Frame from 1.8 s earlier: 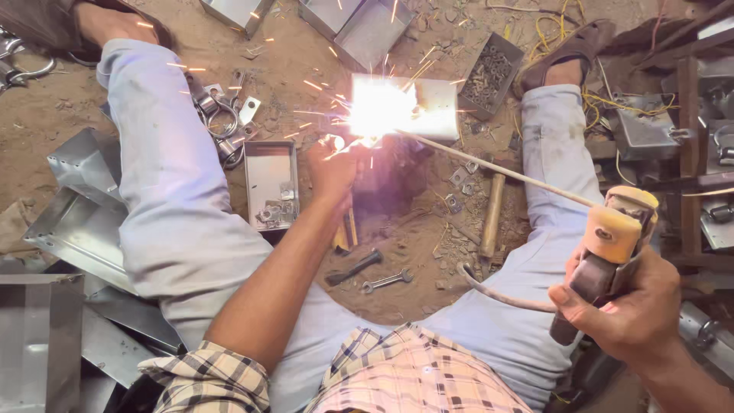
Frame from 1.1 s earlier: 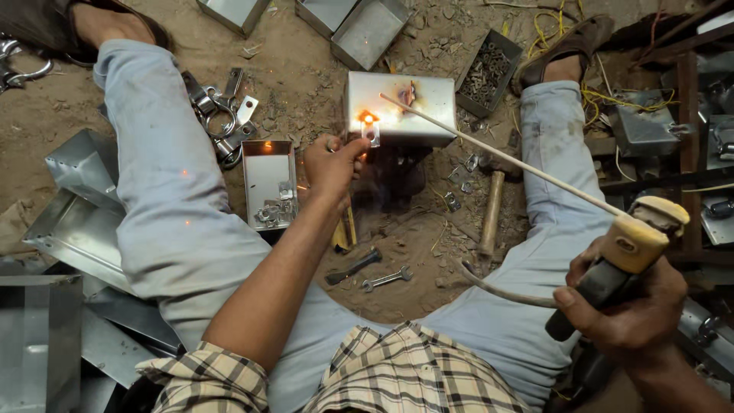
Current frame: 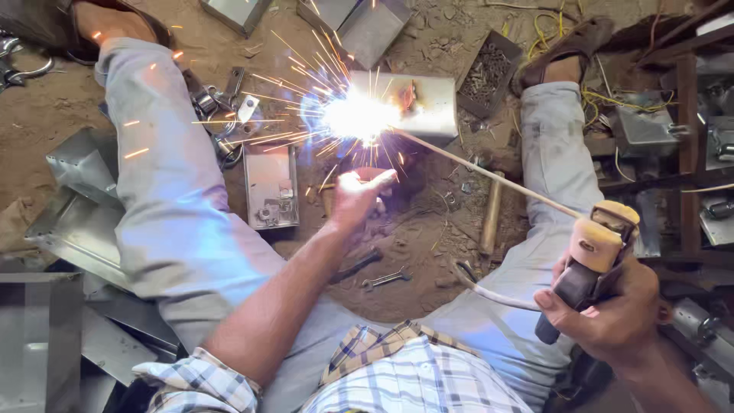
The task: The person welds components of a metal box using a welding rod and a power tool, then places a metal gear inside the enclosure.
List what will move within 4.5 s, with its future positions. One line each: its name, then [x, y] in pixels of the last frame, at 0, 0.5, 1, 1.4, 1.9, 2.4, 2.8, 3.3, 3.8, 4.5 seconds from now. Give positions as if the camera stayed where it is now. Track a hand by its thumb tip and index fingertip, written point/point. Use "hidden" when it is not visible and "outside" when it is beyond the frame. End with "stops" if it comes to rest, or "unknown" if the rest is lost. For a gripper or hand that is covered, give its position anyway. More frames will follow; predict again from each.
yellow and black electrode holder with welding rod: [594, 250] [605, 286] [586, 291] [585, 292] [607, 301] [600, 291] [577, 285] [562, 286] stops
left hand: [394, 174]/[392, 178] [479, 304]/[488, 289] [495, 364]/[527, 336] [494, 367]/[531, 336] [490, 365]/[527, 329] [495, 363]/[530, 330] [492, 359]/[523, 329] [486, 359]/[518, 324] [488, 359]/[521, 325] [487, 356]/[526, 317]
right hand: [542, 294]/[564, 273] [543, 311]/[567, 293] [529, 319]/[552, 305] [528, 321]/[554, 303] [536, 316]/[562, 293] [540, 313]/[565, 287] [527, 311]/[553, 281] [521, 311]/[559, 256] stops

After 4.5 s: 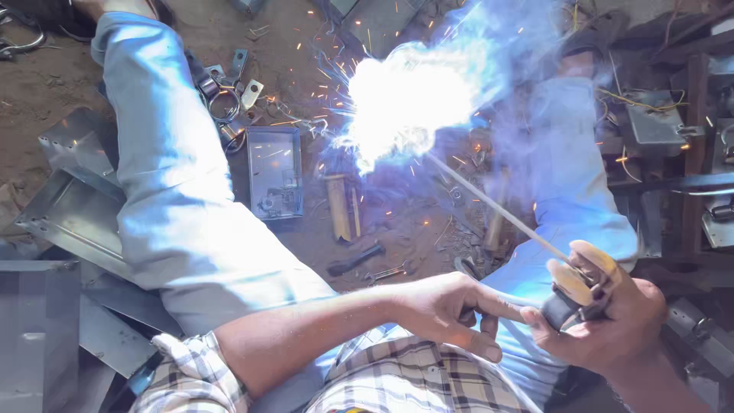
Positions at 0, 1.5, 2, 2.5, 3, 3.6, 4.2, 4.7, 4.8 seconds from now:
yellow and black electrode holder with welding rod: [573, 285] [584, 192] [582, 191] [596, 192] [601, 208] [597, 245] [581, 242] stops
small metal angle bracket with hole: hidden hidden [452, 177] [479, 117] [446, 64] [444, 69] stops
left hand: [494, 357]/[535, 320] [438, 215]/[444, 209] [447, 184]/[445, 165] [458, 111]/[467, 105] [441, 55]/[439, 47] [437, 52]/[435, 41] [438, 57]/[432, 32] stops
right hand: [529, 312]/[572, 254] [540, 203]/[555, 196] [539, 203]/[554, 197] [550, 207]/[561, 198] [550, 218]/[566, 210] [547, 261]/[572, 249] [533, 260]/[563, 249] stops

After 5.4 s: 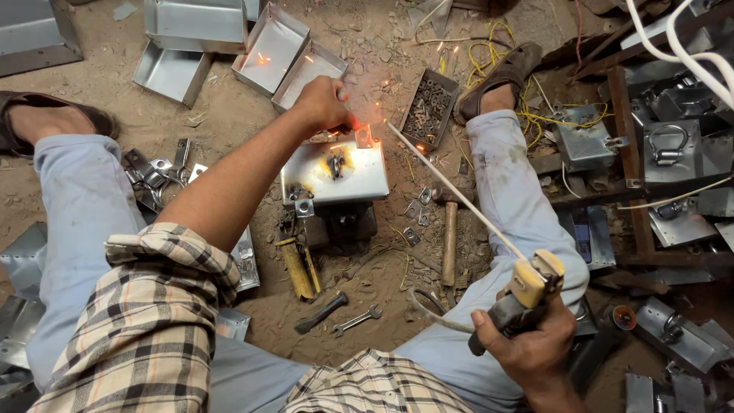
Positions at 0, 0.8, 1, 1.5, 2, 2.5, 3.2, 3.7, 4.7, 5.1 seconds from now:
yellow and black electrode holder with welding rod: [528, 287] [512, 280] [513, 282] [557, 287] [543, 297] [521, 283] [495, 280] [492, 275] stops
left hand: [354, 125]/[341, 102] [352, 115]/[344, 104] [353, 110]/[350, 102] [356, 127]/[344, 111] [361, 133]/[363, 129] [361, 173]/[370, 175] [467, 359]/[473, 338] stops
right hand: [478, 313]/[512, 283] [469, 311]/[499, 287] [471, 313]/[504, 280] [504, 314]/[535, 298] [494, 323]/[524, 302] [483, 312]/[515, 283] [462, 307]/[493, 264] [467, 317]/[501, 273] [460, 316]/[493, 266] [459, 321]/[494, 273]

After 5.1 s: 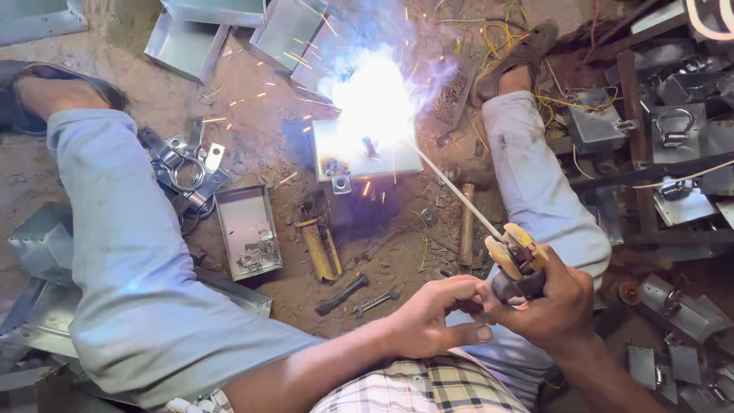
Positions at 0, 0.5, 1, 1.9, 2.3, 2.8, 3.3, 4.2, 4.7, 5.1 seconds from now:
yellow and black electrode holder with welding rod: [512, 258] [515, 260] [512, 260] [518, 262] [515, 260] [526, 268] [526, 271] [526, 268] [543, 270] [533, 269]
right hand: [479, 298]/[517, 251] [482, 287]/[516, 252] [479, 292]/[513, 244] [481, 290]/[515, 253] [479, 293]/[514, 247] [487, 291]/[524, 254] [486, 298]/[521, 259] [488, 298]/[526, 247] [497, 294]/[535, 262] [491, 295]/[526, 258]

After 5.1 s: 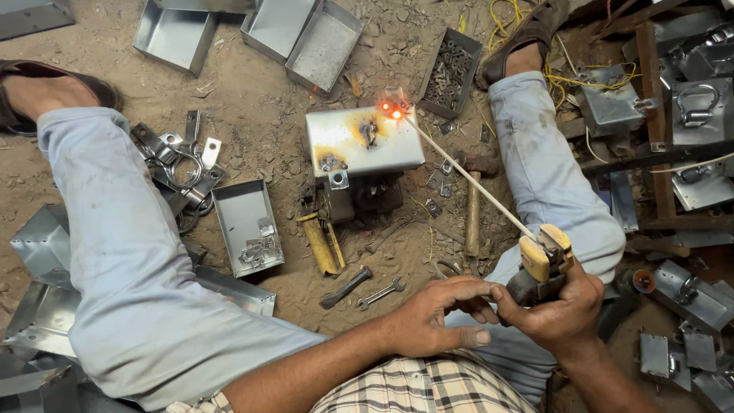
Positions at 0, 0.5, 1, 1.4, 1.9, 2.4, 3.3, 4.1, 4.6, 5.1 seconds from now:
yellow and black electrode holder with welding rod: [539, 260] [555, 263] [554, 260] [555, 252] [561, 217] [530, 171] [476, 189] [443, 212] [451, 210] [447, 202]
left hand: [487, 340]/[504, 290] [486, 340]/[505, 290] [481, 343]/[503, 291] [475, 344]/[498, 293] [479, 336]/[496, 291] [417, 308]/[407, 320] [238, 193]/[259, 216] [231, 193]/[252, 215] stops
right hand: [495, 288]/[532, 249] [503, 286]/[539, 255] [505, 287]/[536, 261] [505, 282]/[535, 260] [512, 244]/[537, 226] [501, 187]/[507, 185] [471, 183]/[455, 191] [450, 199]/[436, 213] [451, 200]/[437, 204] [450, 194]/[433, 204]

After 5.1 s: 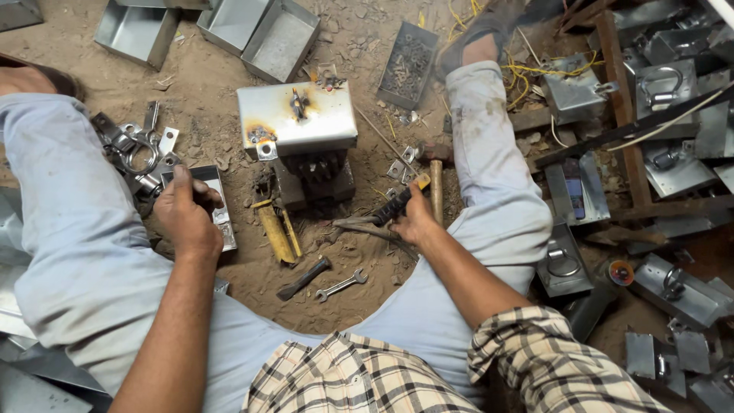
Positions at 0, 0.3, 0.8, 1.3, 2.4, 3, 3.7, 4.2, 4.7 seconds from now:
yellow and black electrode holder with welding rod: [411, 190] [408, 196] [413, 193] [412, 210] [410, 222] [409, 216] [411, 210] stops
right hand: [412, 182]/[398, 193] [417, 183]/[406, 186] [406, 194]/[406, 196] [400, 212]/[400, 215] [405, 219]/[405, 221] [407, 211]/[406, 217] [405, 212]/[406, 213] [403, 212]/[425, 210] [405, 210]/[421, 209]

